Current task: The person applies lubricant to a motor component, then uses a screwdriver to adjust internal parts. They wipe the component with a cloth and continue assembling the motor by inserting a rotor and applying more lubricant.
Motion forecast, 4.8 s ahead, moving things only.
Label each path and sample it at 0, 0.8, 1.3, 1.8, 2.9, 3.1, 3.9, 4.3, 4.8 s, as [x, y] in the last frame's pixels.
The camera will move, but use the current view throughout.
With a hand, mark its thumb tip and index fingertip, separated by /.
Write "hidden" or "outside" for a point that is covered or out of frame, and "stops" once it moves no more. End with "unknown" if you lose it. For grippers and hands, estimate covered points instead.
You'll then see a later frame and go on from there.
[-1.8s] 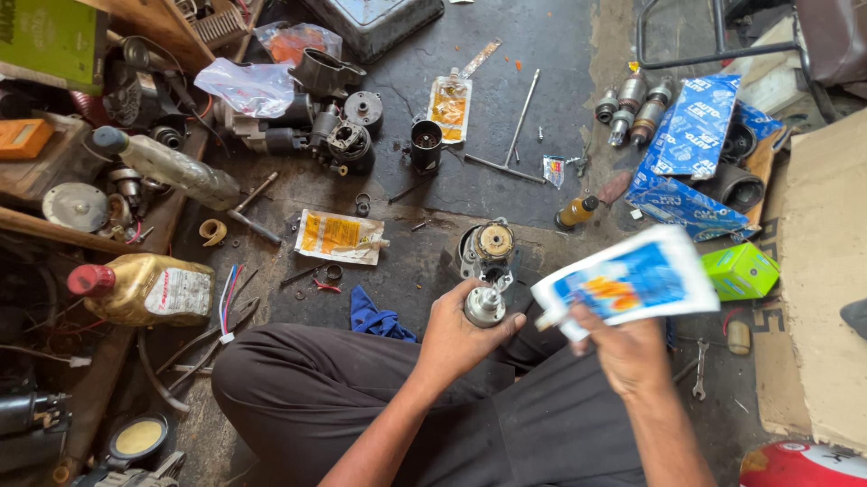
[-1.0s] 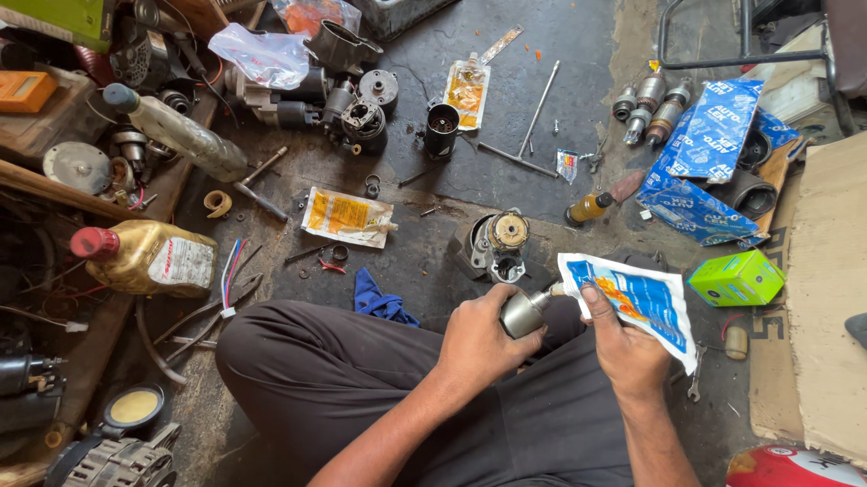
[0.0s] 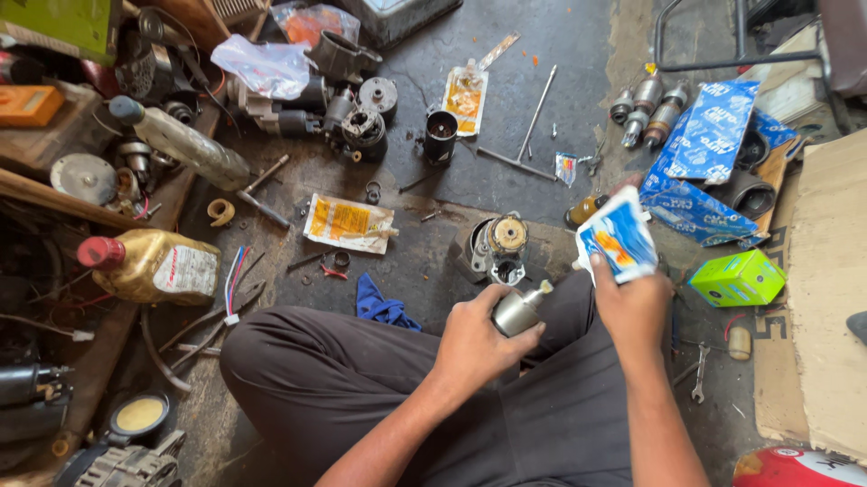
blue and white grease pouch: [618, 239] [534, 214] stops
silver cylindrical solenoid with black cap: [515, 313] [495, 297] [496, 298] [495, 306] [497, 306] [500, 310] [510, 306] [488, 298] [381, 247]
blue cloth: [381, 306] [381, 306] [381, 306] [381, 306] [381, 306] [381, 306] [381, 306] [381, 306] [401, 307]
left hand: [540, 328]/[515, 296] [523, 316]/[493, 282] [525, 314]/[498, 287] [484, 267]/[520, 320] [484, 265]/[518, 325] [488, 269]/[519, 326] [503, 285]/[518, 319] [484, 287]/[495, 313] [356, 231]/[394, 238]
right hand: [595, 260]/[608, 256] [542, 317]/[545, 279] [558, 309]/[567, 261] [553, 333]/[551, 270] [547, 325]/[548, 268] [553, 315]/[546, 261] [550, 323]/[540, 269] [568, 289]/[537, 257] [391, 316]/[382, 310]

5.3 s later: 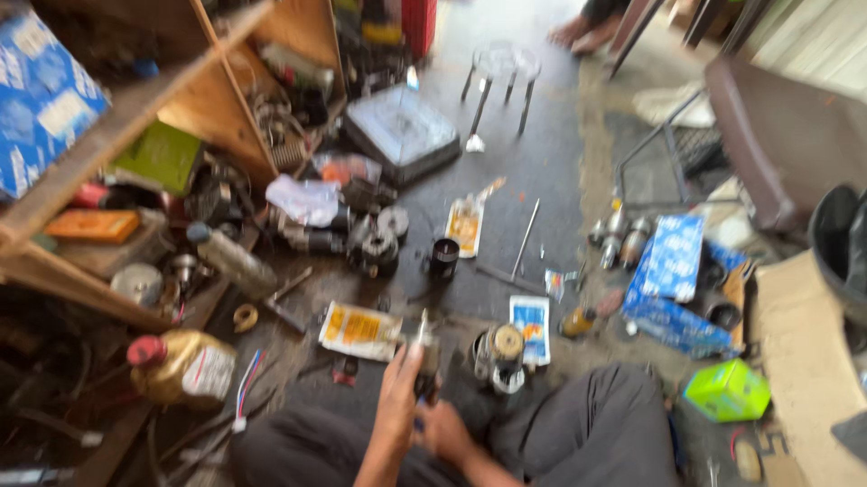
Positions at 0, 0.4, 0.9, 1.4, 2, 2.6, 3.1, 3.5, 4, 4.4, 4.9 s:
silver cylindrical solenoid with black cap: [425, 363] [467, 370] [534, 411] [535, 394] [513, 358] [503, 363] [510, 367] [505, 371] [514, 380] [512, 374] [518, 372]
left hand: [413, 348]/[430, 349] [459, 378]/[472, 363] [509, 410]/[534, 404] [510, 413]/[541, 420] [498, 412]/[496, 403] [500, 413]/[491, 398] [516, 406]/[475, 343] [519, 394]/[483, 327] [522, 395]/[476, 332] [515, 399]/[478, 332] [510, 392]/[478, 330]
right hand: [405, 430]/[404, 404] [485, 454]/[491, 415] [521, 443]/[548, 403] [525, 417]/[545, 378] [514, 379]/[525, 348] [506, 389]/[515, 350] [506, 389]/[519, 348] [503, 391]/[515, 353] [503, 397]/[529, 356] [502, 393]/[525, 357] [502, 390]/[525, 353]

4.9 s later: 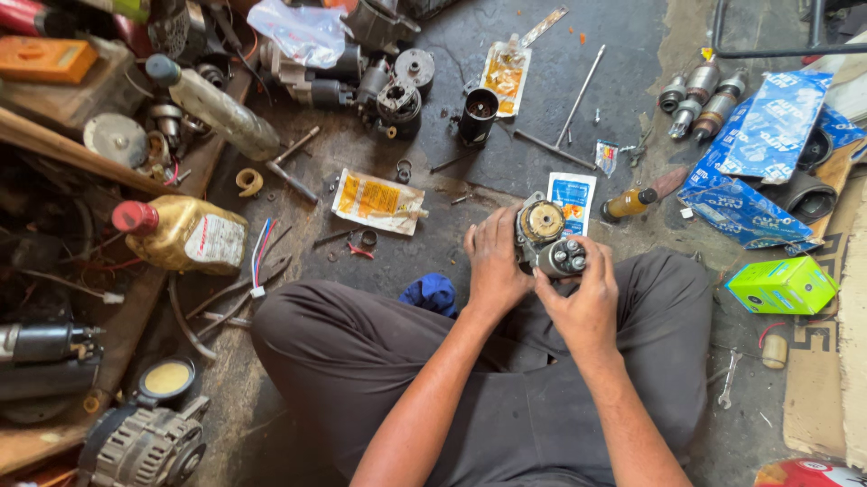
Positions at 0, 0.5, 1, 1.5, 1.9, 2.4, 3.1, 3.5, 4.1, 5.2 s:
silver cylindrical solenoid with black cap: [564, 257] [563, 261] [545, 246] [545, 246] [545, 246] [522, 249] [497, 217] [502, 210] [499, 199] [498, 193]
starter motor housing with brass-colored gear: [540, 226] [539, 228] [527, 215] [527, 215] [527, 215] [524, 218] [529, 221] [538, 221] [535, 216] [536, 206]
blue cloth: [429, 294] [429, 294] [438, 296] [458, 276] [436, 269] stops
left hand: [543, 272]/[515, 204] [541, 285]/[503, 210] [436, 226]/[404, 197] [442, 229]/[426, 201] [544, 278]/[480, 223] [520, 261]/[490, 208] [489, 259]/[505, 198] [489, 251]/[501, 204] [506, 248]/[511, 199] [502, 243]/[507, 185]
right hand: [537, 272]/[571, 234] [536, 284]/[572, 241] [448, 316]/[445, 287] [452, 303]/[456, 286] [571, 316]/[569, 302] [560, 277]/[569, 251] [512, 252]/[536, 206] [508, 252]/[535, 203] [507, 248]/[538, 208] [521, 242]/[541, 193]

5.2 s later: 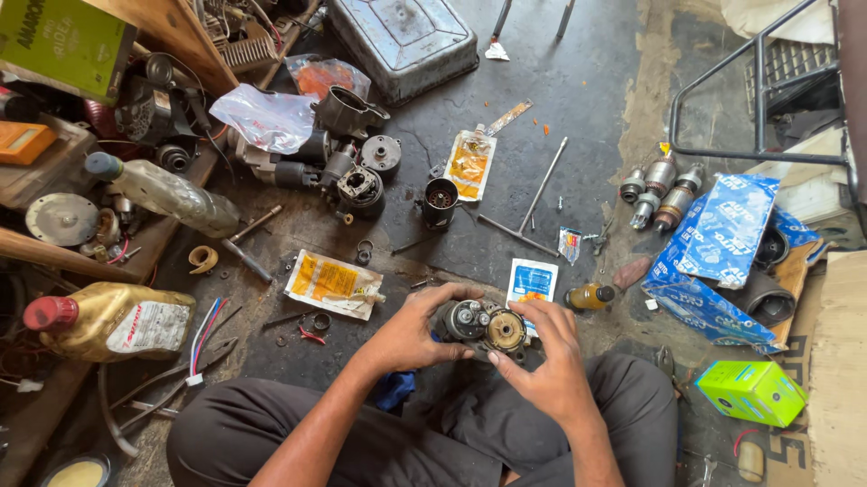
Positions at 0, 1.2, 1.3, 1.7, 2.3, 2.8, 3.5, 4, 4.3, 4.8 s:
right hand: [495, 355]/[514, 305] [488, 348]/[524, 311] [487, 346]/[527, 314] [488, 344]/[521, 315] [493, 352]/[519, 308] [499, 356]/[515, 310] [502, 357]/[522, 305] [494, 338]/[521, 295] [492, 327]/[528, 298] [499, 316]/[529, 293]

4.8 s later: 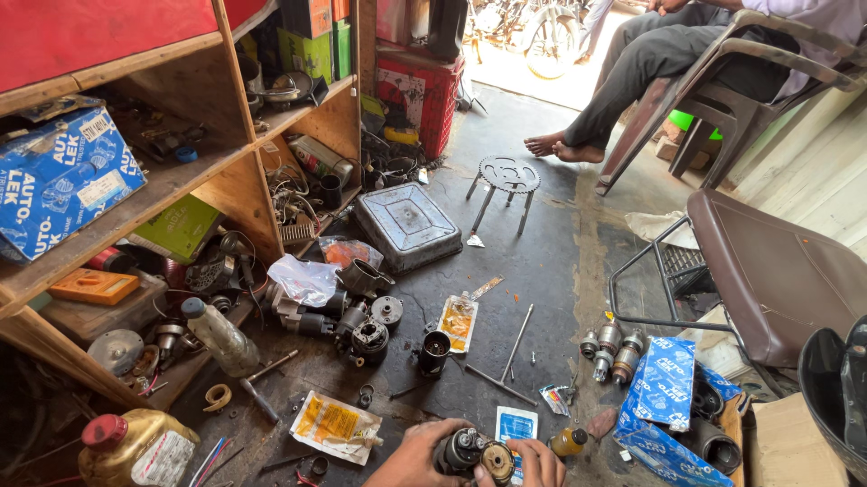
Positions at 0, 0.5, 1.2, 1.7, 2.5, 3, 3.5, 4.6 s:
left hand: [466, 482]/[469, 427] [471, 469]/[471, 428] [474, 473]/[473, 428] [475, 471]/[475, 430] [475, 467]/[476, 424] [477, 467]/[478, 425] [476, 468]/[478, 424] [468, 474]/[476, 423]
right hand: [484, 466]/[511, 442] [504, 465]/[506, 442] [486, 470]/[507, 443] [485, 482]/[507, 442] stops

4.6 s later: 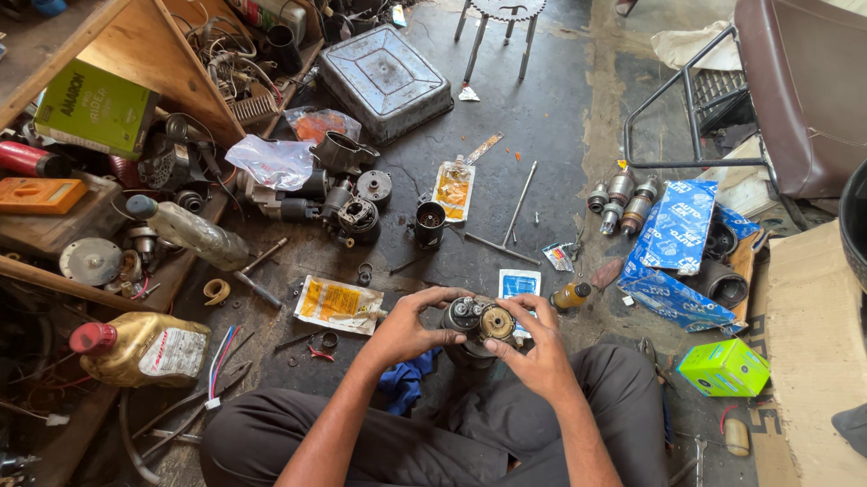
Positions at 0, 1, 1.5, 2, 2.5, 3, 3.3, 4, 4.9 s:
starter motor housing with brass-colored gear: [496, 326] [493, 327] [491, 326] [488, 332] [481, 334] [482, 335] [482, 338] [489, 337] [489, 337]
blue cloth: [405, 380] [405, 380] [405, 380] [405, 380] [405, 380] [400, 385] [433, 402] [501, 403] [503, 410]
left hand: [463, 345]/[469, 295] [463, 346]/[469, 296] [462, 346]/[469, 296] [461, 347]/[467, 296] [460, 345]/[465, 294] [460, 347]/[465, 295] [462, 348]/[467, 293] [498, 400]/[493, 405] [488, 404]/[472, 368]
right hand: [487, 346]/[499, 305] [487, 347]/[507, 291] [486, 346]/[517, 307] [485, 351]/[530, 314] [443, 391]/[449, 369] [412, 391]/[415, 388] [438, 399]/[443, 396] [499, 418]/[529, 371] [534, 451]/[579, 364]

